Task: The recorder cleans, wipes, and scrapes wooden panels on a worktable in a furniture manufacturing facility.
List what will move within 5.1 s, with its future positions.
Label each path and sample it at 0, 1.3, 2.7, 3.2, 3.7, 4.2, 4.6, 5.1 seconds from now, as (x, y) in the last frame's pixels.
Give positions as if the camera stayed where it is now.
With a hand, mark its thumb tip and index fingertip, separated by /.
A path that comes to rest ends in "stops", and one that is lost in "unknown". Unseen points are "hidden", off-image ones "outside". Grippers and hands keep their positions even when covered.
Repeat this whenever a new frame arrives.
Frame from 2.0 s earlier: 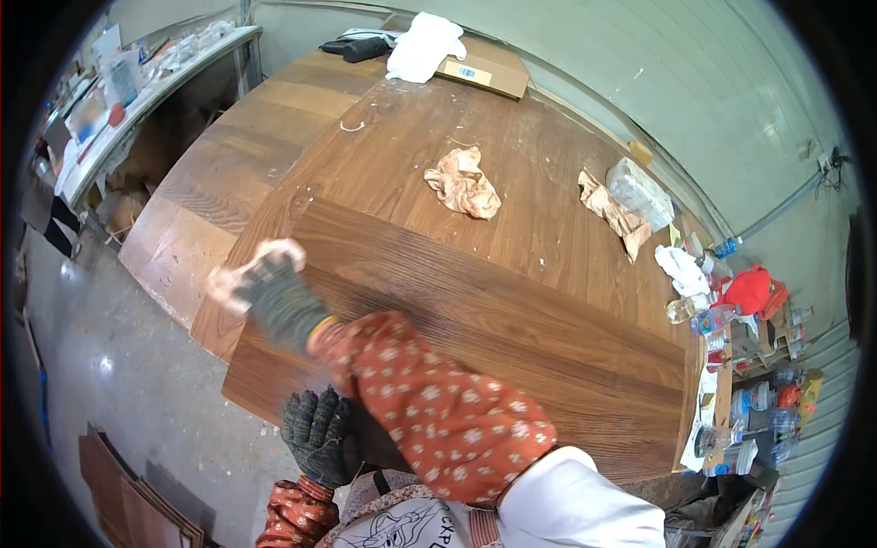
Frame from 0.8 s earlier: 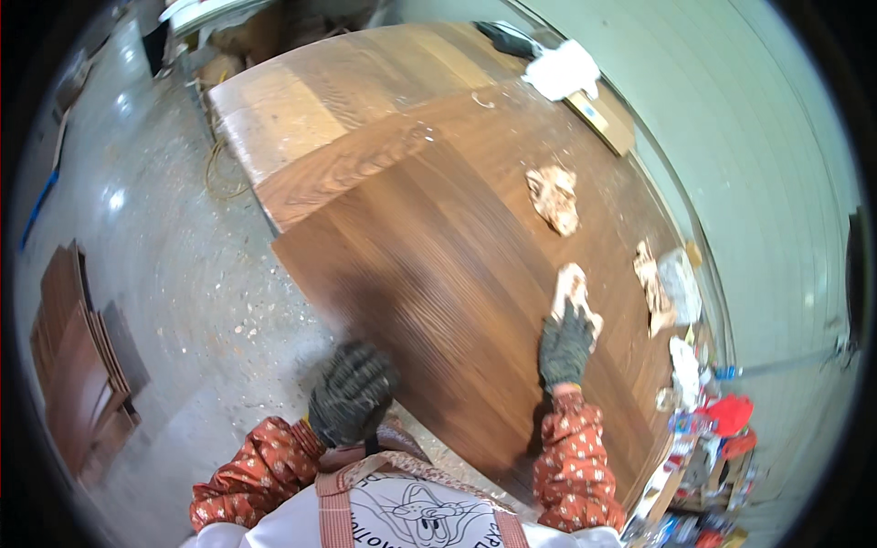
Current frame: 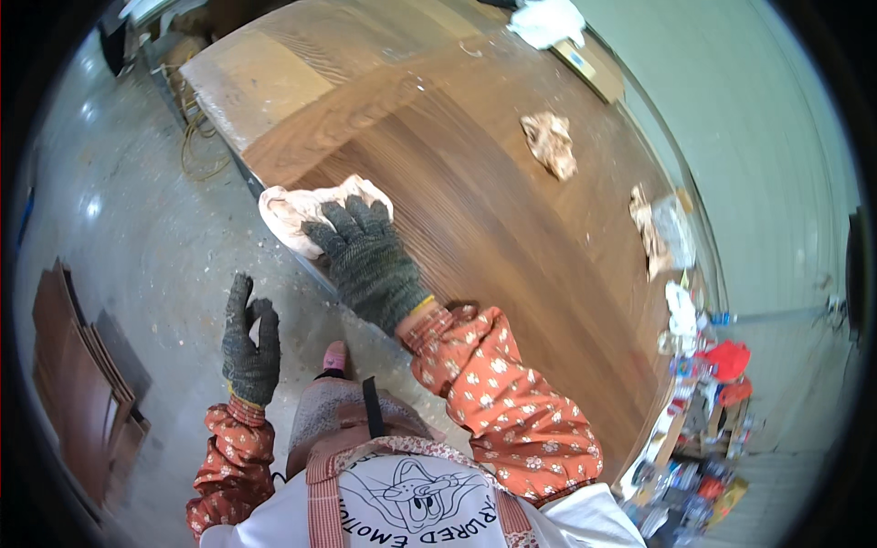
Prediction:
peach wiping rag: (312, 210) (508, 476) (595, 444) (324, 249) (320, 242) (598, 438) (570, 407) (575, 380)
left hand: (270, 315)/(247, 283) (521, 446)/(546, 427) (243, 217)/(247, 169) (172, 219)/(172, 189) (289, 163)/(305, 135) (460, 255)/(482, 238) (516, 286)/(538, 269) (509, 274)/(534, 256)
right hand: (325, 267)/(316, 225) (518, 457)/(522, 437) (592, 465)/(608, 458) (333, 266)/(329, 251) (320, 268)/(335, 226) (579, 441)/(588, 438) (562, 413)/(568, 408) (565, 384)/(574, 373)

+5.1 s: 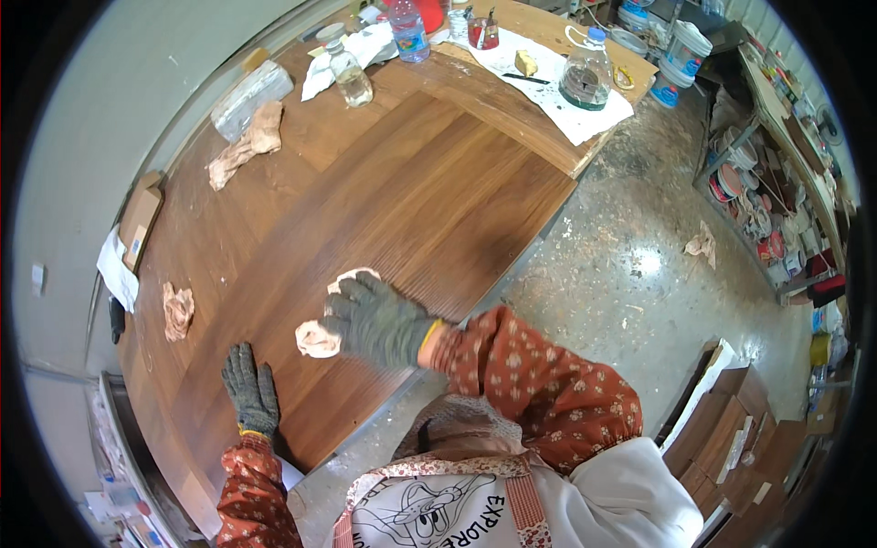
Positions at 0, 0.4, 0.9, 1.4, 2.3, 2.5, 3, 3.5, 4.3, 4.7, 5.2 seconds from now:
peach wiping rag: (326, 329) (521, 170) (511, 231) (496, 99) (525, 103) stops
small yellow sanding sponge: (525, 62) (525, 62) (525, 62) (525, 62) (425, 85) (421, 94) (568, 158) (604, 174) (586, 174) (538, 233) (455, 325)
left hand: (262, 370)/(244, 346) (268, 366)/(246, 341) (333, 300)/(315, 264) (332, 302)/(310, 274) (332, 302)/(311, 278) (331, 303)/(312, 279) (329, 299)/(310, 274) (355, 293)/(344, 261) (347, 292)/(339, 264) (339, 291)/(332, 264) (355, 282)/(343, 258)
right hand: (346, 328)/(336, 309) (535, 197)/(536, 174) (541, 245)/(531, 212) (509, 105)/(512, 77) (427, 86)/(426, 74) (417, 91)/(416, 81) (567, 163)/(562, 138) (599, 179)/(612, 166) (589, 175)/(597, 161) (421, 378)/(408, 355) (386, 428)/(363, 407)

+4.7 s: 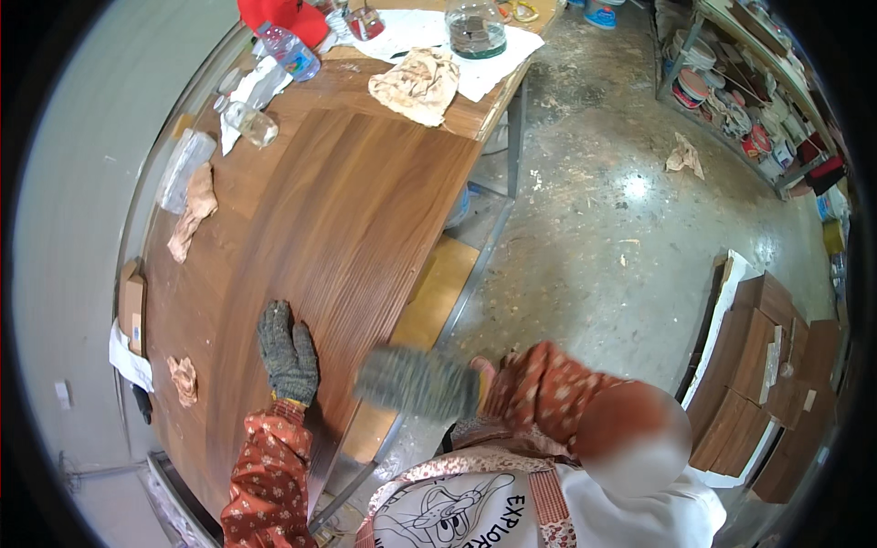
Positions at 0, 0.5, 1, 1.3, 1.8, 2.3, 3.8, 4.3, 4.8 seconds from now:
small yellow sanding sponge: (456, 218) (398, 339) (355, 432) (340, 455) (322, 484) (309, 505) (217, 459) (211, 427) (212, 422)
left hand: (298, 329)/(283, 307) (308, 317)/(291, 298) (263, 475)/(244, 458) (264, 499)/(247, 484) (269, 498)/(254, 488) (272, 491)/(256, 474) (318, 495)/(292, 475) (316, 492)/(295, 477) (324, 491)/(302, 473)
right hand: (386, 393)/(365, 377) (375, 443)/(347, 430) (369, 441)/(344, 437) (311, 535)/(300, 530) (310, 536)/(300, 532) (323, 511)/(304, 511) (218, 462)/(213, 458) (208, 431)/(204, 420) (210, 425)/(211, 418)

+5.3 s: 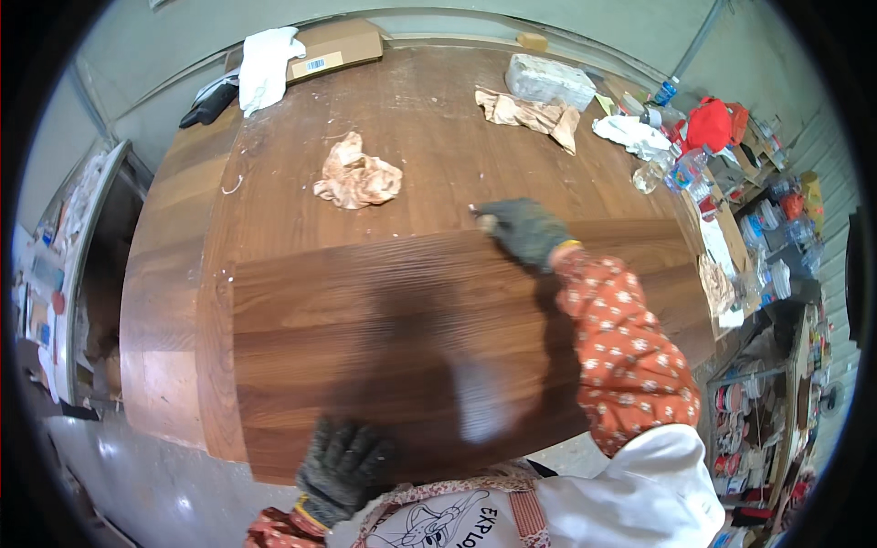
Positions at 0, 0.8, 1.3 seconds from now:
small yellow sanding sponge: (486, 222) (496, 223) (662, 211)
left hand: (386, 478)/(387, 447) (424, 481)/(436, 434) (409, 464)/(421, 428)
right hand: (486, 223)/(482, 210) (506, 222)/(496, 214) (663, 211)/(659, 210)

